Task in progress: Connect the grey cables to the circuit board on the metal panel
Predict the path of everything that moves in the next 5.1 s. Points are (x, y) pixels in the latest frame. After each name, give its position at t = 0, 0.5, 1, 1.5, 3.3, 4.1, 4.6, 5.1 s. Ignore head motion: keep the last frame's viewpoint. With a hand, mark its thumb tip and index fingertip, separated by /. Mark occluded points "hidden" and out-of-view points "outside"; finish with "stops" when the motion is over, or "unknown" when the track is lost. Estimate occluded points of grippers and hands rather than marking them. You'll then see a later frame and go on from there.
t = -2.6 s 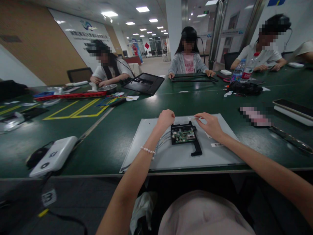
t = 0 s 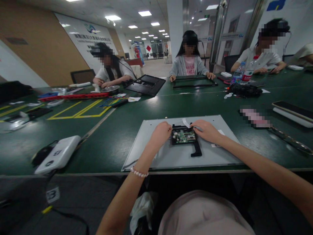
grey metal panel: (184, 144) (184, 144) (184, 144) (184, 144) (184, 144) (184, 142) (175, 144) (163, 141)
grey cables: (156, 155) (156, 154) (156, 146) stops
white ribbon cable: (186, 123) (186, 123) (186, 124) (186, 123) (142, 115) stops
left hand: (169, 130)/(171, 133) (166, 131)/(170, 131) (177, 146)/(180, 144) (177, 148)/(179, 141) (183, 159)/(189, 152) (184, 162)/(188, 154) (184, 162)/(188, 154) (184, 163)/(187, 157)

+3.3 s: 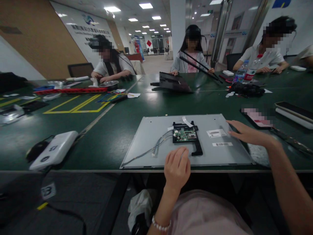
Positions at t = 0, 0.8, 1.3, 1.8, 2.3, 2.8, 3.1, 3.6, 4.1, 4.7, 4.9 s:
grey metal panel: (185, 141) (185, 142) (176, 143) (162, 140) (149, 139) (140, 138) (136, 140) (132, 141) stops
circuit board in black bracket: (186, 134) (186, 134) (186, 134) (186, 134) (186, 134) (186, 134) (186, 134) (135, 126) (133, 121) stops
left hand: (184, 159)/(190, 152) (185, 161)/(189, 154) (185, 161)/(189, 153) (184, 162)/(188, 156) (185, 163)/(188, 157) (172, 160)/(176, 152) (149, 149)/(149, 141) (139, 141)/(143, 134) (137, 130)/(140, 127) (117, 119)/(118, 116) (123, 120)/(124, 118)

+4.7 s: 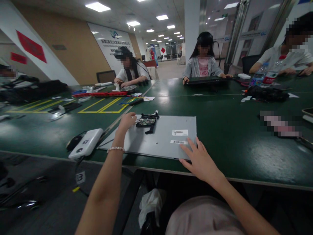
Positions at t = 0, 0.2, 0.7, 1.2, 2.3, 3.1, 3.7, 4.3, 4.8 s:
circuit board in black bracket: (147, 121) (148, 122) (148, 122) (149, 124) (152, 126) (153, 127) stops
left hand: (136, 118)/(136, 115) (140, 119)/(141, 118) (140, 120)/(141, 118) (137, 122)/(140, 120) (139, 123)/(139, 121) (142, 124)/(147, 120) (144, 124)/(145, 123) stops
right hand: (182, 160)/(182, 146) (182, 160)/(181, 146) (182, 160)/(181, 146) (182, 161)/(181, 146) (183, 163)/(182, 149) (185, 169)/(184, 153) stops

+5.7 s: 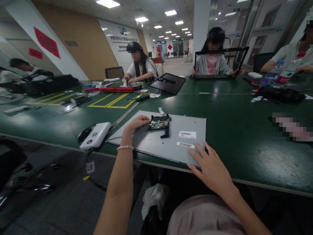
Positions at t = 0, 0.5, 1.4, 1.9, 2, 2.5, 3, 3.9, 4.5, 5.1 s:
circuit board in black bracket: (159, 124) (159, 124) (160, 126) (160, 132) (160, 132) (161, 131) (158, 138) (157, 137) (137, 120) (148, 125)
left hand: (151, 122)/(150, 122) (149, 120)/(149, 122) (150, 125)/(151, 126) (147, 135)/(149, 132) (145, 135)/(148, 132) (160, 140)/(160, 128) (152, 145)/(158, 138) (161, 146)/(166, 143) (130, 125)/(131, 122) (148, 131)/(151, 130)

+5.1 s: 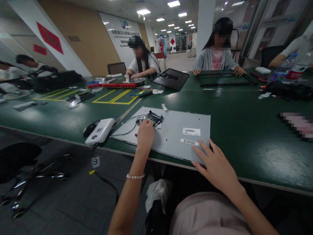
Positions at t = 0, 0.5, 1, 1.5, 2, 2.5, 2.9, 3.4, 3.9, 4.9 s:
grey metal panel: (166, 132) (166, 132) (166, 132) (166, 132) (168, 132) (176, 134) (177, 134) (187, 137) (206, 138) (212, 138)
circuit board in black bracket: (152, 120) (152, 117) (157, 120) (157, 120) (157, 120) (157, 120) (157, 120) (157, 120) (157, 120) (200, 127)
left hand: (152, 127)/(155, 126) (158, 127)/(159, 129) (163, 107)/(164, 108) (166, 111)/(168, 110) (153, 102)/(151, 99) (136, 110)/(137, 110) (138, 111)/(139, 112) (144, 112)/(143, 111) (164, 117)/(161, 110) (185, 137)/(180, 125)
right hand: (195, 163)/(194, 148) (195, 162)/(194, 147) (194, 162)/(193, 146) (194, 161)/(193, 146) (200, 163)/(197, 148) (216, 167)/(211, 151) (219, 160)/(213, 148) (230, 157)/(223, 148) (252, 153)/(249, 145) (257, 154)/(255, 144)

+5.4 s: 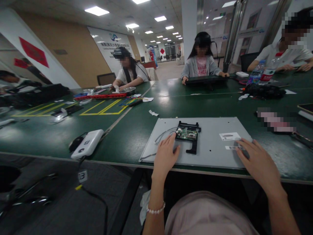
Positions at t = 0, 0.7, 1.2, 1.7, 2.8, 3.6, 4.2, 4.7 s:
circuit board in black bracket: (187, 134) (196, 133) stops
left hand: (178, 147)/(178, 134) (185, 148)/(189, 138) (188, 145)/(192, 139) (188, 146)/(192, 141) (189, 147)/(191, 141) (155, 115)/(156, 111) (157, 115)/(156, 115) (152, 115)/(155, 114)
right hand: (239, 151)/(235, 143) (217, 147)/(213, 135) (208, 151)/(204, 142) (209, 154)/(206, 152) (209, 155)/(206, 152) (209, 156)/(205, 153) (209, 156)/(205, 152) (207, 154)/(203, 149)

